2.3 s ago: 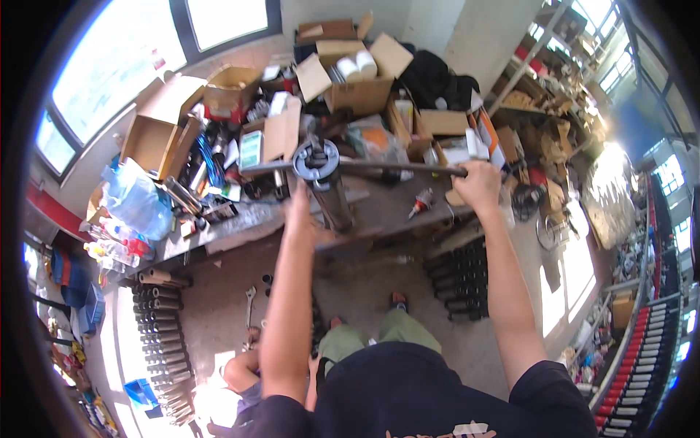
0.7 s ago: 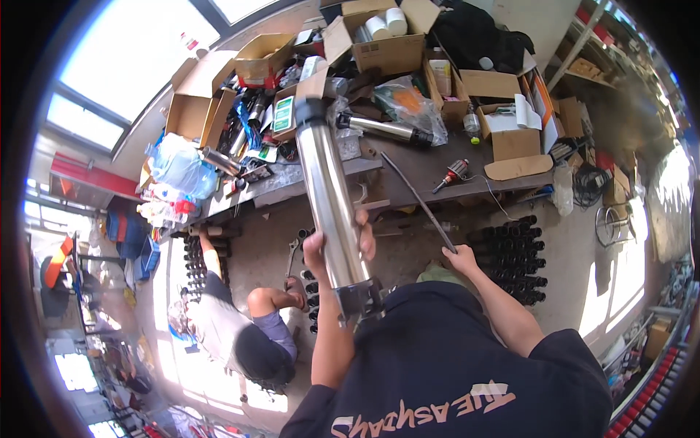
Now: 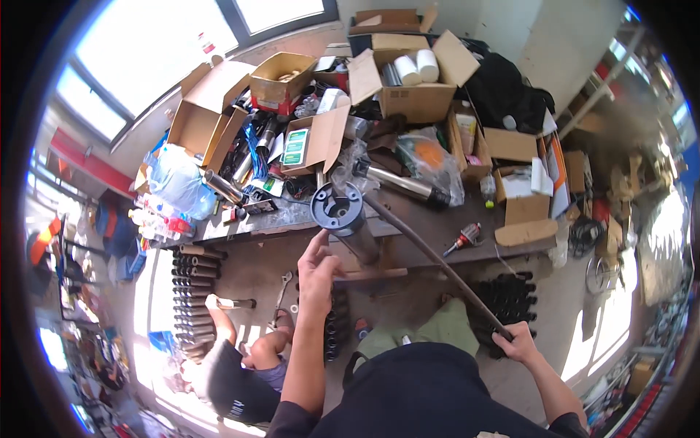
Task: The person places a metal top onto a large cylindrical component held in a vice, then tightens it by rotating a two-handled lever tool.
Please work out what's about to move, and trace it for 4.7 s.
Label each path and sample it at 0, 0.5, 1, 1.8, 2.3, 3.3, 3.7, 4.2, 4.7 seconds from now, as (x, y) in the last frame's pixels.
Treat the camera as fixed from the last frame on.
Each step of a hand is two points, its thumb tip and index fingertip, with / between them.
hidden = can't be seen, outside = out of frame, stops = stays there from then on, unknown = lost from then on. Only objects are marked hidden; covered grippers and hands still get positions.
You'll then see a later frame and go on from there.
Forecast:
long dark steel bar: (435, 257) (431, 270) (383, 235) (337, 274) (325, 287) (367, 211) (384, 180) (393, 196) (422, 275)
steel cylinder with black end caps: (350, 228) (356, 231) (352, 231) (337, 237) (348, 245) stops
left hand: (344, 252)/(338, 236) (376, 233)/(350, 216) (380, 245)/(357, 225) (368, 236)/(354, 228) (310, 410)/(315, 414) (246, 232)/(224, 237) (277, 185)/(263, 186) (281, 180)/(271, 182) (297, 203)/(284, 183)
right hand: (495, 334)/(504, 340) (518, 301)/(536, 303) (501, 330)/(518, 332) (303, 382)/(302, 396) (376, 222)/(376, 207) (430, 135)/(431, 121) (496, 184)/(503, 163) (499, 208)/(510, 194) (477, 253)/(481, 245)

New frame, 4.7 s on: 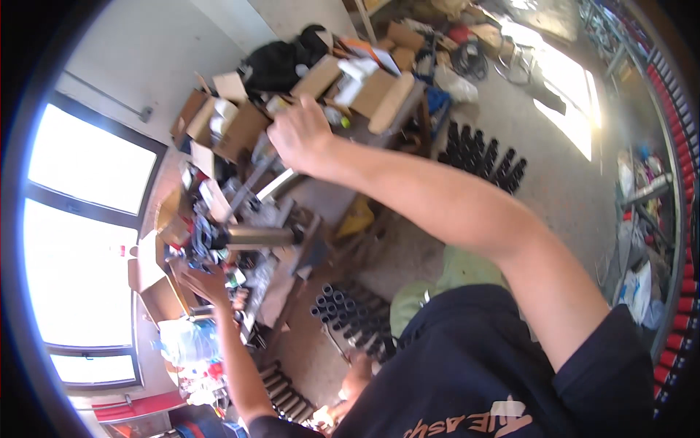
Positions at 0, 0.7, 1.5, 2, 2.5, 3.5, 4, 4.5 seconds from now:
long dark steel bar: (243, 192) (334, 136) (328, 196) (334, 195) stops
steel cylinder with black end caps: (249, 238) (259, 257) (258, 260) (266, 260) (252, 258) (260, 265) (248, 269) (242, 260)
left hand: (211, 252)/(192, 249) (281, 273)/(257, 268) (248, 278)/(262, 235) (254, 277)/(273, 240) (242, 274)/(256, 237) (247, 286)/(267, 253) (247, 284)/(252, 247) (248, 277)/(264, 250)
right hand: (286, 147)/(286, 142) (407, 144)/(417, 143) (382, 190)/(389, 183) (452, 195)/(459, 191) (428, 205)/(435, 205) (442, 196)/(447, 198) (433, 206)/(439, 204) (435, 211)/(441, 211)

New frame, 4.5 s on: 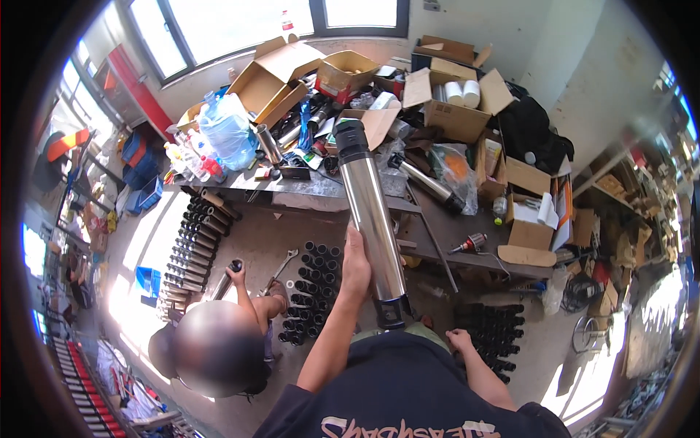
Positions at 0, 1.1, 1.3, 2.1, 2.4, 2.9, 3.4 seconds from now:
long dark steel bar: (434, 239) (434, 239) (434, 239) (432, 243) (431, 244) (441, 248) (456, 268)
steel cylinder with black end caps: (371, 221) (459, 354) (460, 355) hidden hidden hidden hidden
steel cylinder with black end caps: hidden hidden hidden (317, 347) (332, 336) (288, 249) (374, 176)
left hand: (354, 229)/(381, 229) (330, 345)/(325, 344) (338, 357)/(335, 359) (327, 341)/(317, 340) (331, 340)/(325, 346) (336, 250)/(317, 233) (384, 150)/(375, 148)
right hand: (447, 329)/(449, 334) (458, 358)/(464, 367) (462, 361)/(470, 369) (463, 282)/(467, 280) (449, 279)/(453, 276) (460, 296)/(466, 310) (464, 337)/(466, 351)

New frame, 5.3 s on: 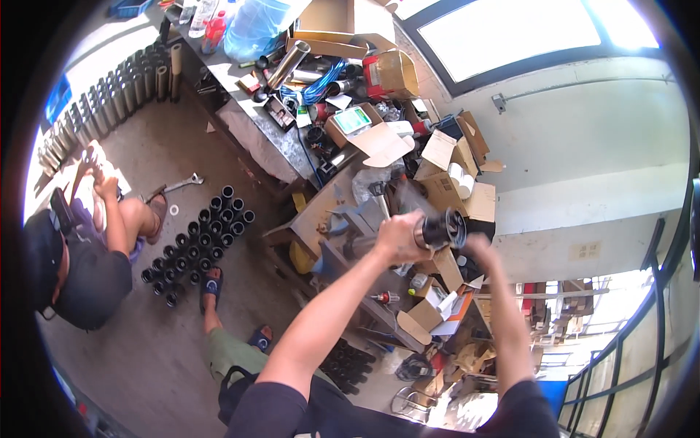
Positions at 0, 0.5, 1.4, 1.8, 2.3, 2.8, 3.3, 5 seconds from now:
long dark steel bar: (424, 205) (413, 284) (437, 262) (385, 162) (454, 208) (402, 166) (435, 211) (394, 248)
steel cylinder with black end caps: (399, 238) (401, 242) (389, 223) (388, 224) (388, 224) (388, 224) (388, 224) (395, 222)
left hand: (433, 253)/(427, 229) (428, 253)/(422, 230) (419, 220)/(405, 202) (443, 252)/(424, 231) (446, 269)/(435, 283) (367, 239)/(370, 221) (370, 145)/(375, 131) (405, 240)/(401, 207)
right hand: (473, 242)/(472, 248) (338, 302)/(327, 289) (381, 370)/(378, 368) (287, 103)/(287, 95) (442, 140)/(440, 138) (443, 110)/(444, 115) (475, 240)/(468, 242) (402, 362)/(406, 369)

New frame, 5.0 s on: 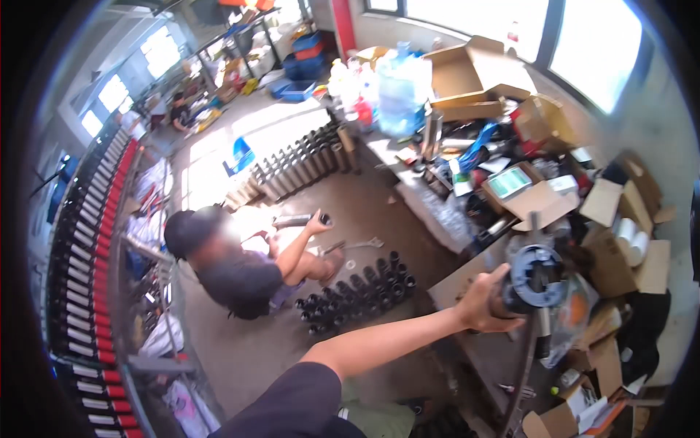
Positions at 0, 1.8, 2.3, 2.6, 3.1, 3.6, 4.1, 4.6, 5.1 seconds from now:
long dark steel bar: (528, 334) (559, 264) (551, 216) (588, 259) (584, 322) (560, 435) hidden (507, 432) (484, 420)
steel cylinder with black end caps: (512, 293) (506, 295) (506, 295) (506, 295) (506, 295) (506, 295) (465, 275) (424, 360) (463, 353)
left hand: (520, 319)/(523, 275) (455, 299)/(437, 293) (448, 252)/(437, 240) (501, 200)/(491, 185) (528, 206)/(524, 198) (472, 310)/(500, 312) (441, 294)/(469, 265) (419, 332)/(427, 372) (469, 318)/(474, 356)
right hand: outside (597, 223)/(603, 221) (637, 245)/(638, 239) (630, 365)/(638, 362) (592, 431)/(602, 430) (552, 429)/(551, 427) outside (445, 426)/(436, 433) (434, 424)/(427, 429)

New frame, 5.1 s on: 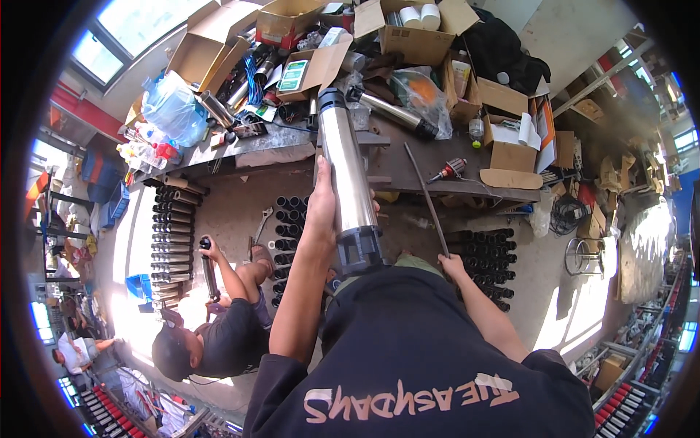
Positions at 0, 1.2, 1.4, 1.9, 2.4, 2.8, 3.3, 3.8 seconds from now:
long dark steel bar: (430, 200) (399, 167) (401, 175) stops
steel cylinder with black end caps: (347, 181) (351, 181) (342, 180) (339, 183) (329, 183) (329, 179) (329, 180) (333, 170)
left hand: (318, 160)/(359, 176) (320, 171)/(365, 163) (314, 167)/(357, 170) (309, 175)/(353, 174) (304, 183)/(348, 162) (289, 190)/(343, 171) (300, 176)/(347, 179) (322, 195)/(362, 192)
right hand: (438, 254)/(439, 262) (418, 222)/(425, 216) (433, 244)/(441, 240) (435, 262)/(440, 261) (434, 269)/(439, 270) (433, 264)/(437, 266) (440, 268)/(444, 269) (428, 256)/(431, 255)

